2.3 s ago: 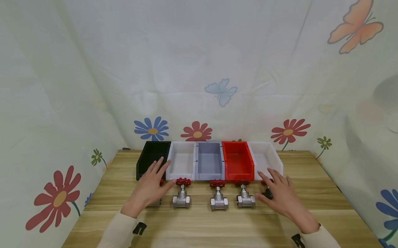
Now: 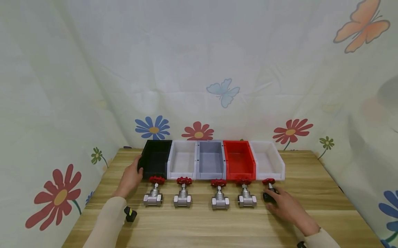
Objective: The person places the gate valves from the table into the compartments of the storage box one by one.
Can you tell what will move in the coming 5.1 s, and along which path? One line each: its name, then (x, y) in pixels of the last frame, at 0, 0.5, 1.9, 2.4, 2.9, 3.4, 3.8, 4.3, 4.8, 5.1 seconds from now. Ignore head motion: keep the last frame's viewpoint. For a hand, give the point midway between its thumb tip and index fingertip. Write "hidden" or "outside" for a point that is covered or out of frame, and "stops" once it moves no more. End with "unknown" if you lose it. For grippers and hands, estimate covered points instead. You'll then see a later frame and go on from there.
black gate valve with red handwheel: (271, 192) (271, 192) (274, 183) (275, 176) (277, 168) (276, 161) (274, 158) (269, 157) (266, 155) (265, 155)
right hand: (260, 196) (258, 194) (262, 187) (263, 180) (264, 173) (263, 166) (261, 162) (258, 161) (255, 160) (255, 160)

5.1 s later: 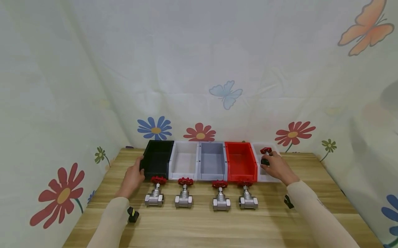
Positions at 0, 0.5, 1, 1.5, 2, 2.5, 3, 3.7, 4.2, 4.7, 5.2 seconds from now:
right hand: (256, 161) (254, 163) (254, 164) (254, 165) (253, 165) (253, 163) (253, 163) (244, 171) (240, 182) (237, 189) (237, 195)

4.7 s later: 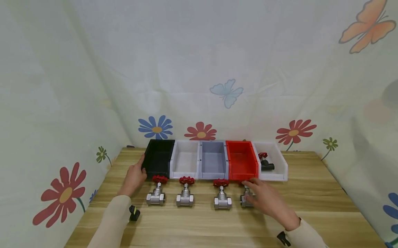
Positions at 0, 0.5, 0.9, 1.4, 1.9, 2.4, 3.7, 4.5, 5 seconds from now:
silver gate valve with red handwheel: (247, 196) (247, 196) (247, 196) (247, 196) (247, 196) (247, 195) (247, 195) (251, 189) (252, 183)
right hand: (238, 188) (239, 193) (236, 197) (236, 198) (235, 198) (236, 199) (236, 198) (239, 194) (240, 189)

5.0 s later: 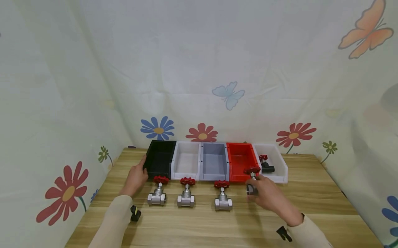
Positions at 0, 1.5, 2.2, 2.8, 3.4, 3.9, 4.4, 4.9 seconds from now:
silver gate valve with red handwheel: (253, 184) (251, 165) (248, 160) (245, 156) (243, 157) (241, 158) (239, 159) (238, 160)
right hand: (241, 190) (240, 173) (236, 166) (233, 162) (232, 163) (231, 163) stops

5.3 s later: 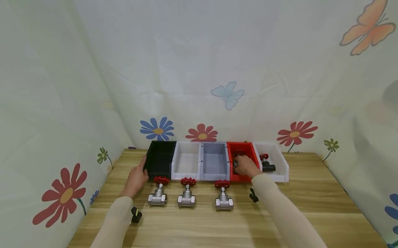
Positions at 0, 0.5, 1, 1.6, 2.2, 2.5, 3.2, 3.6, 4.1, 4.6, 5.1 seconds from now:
right hand: (230, 164) (230, 164) (230, 165) (230, 164) (232, 158) (233, 156) (232, 157) (230, 162) (227, 170) (222, 178) (218, 184)

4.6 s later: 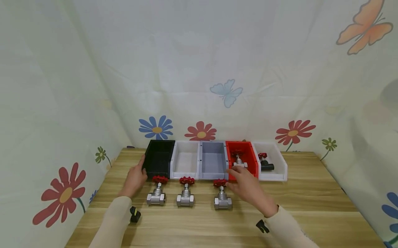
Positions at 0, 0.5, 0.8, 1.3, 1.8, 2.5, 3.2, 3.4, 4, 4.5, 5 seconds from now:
right hand: (221, 177) (217, 182) (216, 186) (213, 192) (214, 194) (212, 199) (210, 201) stops

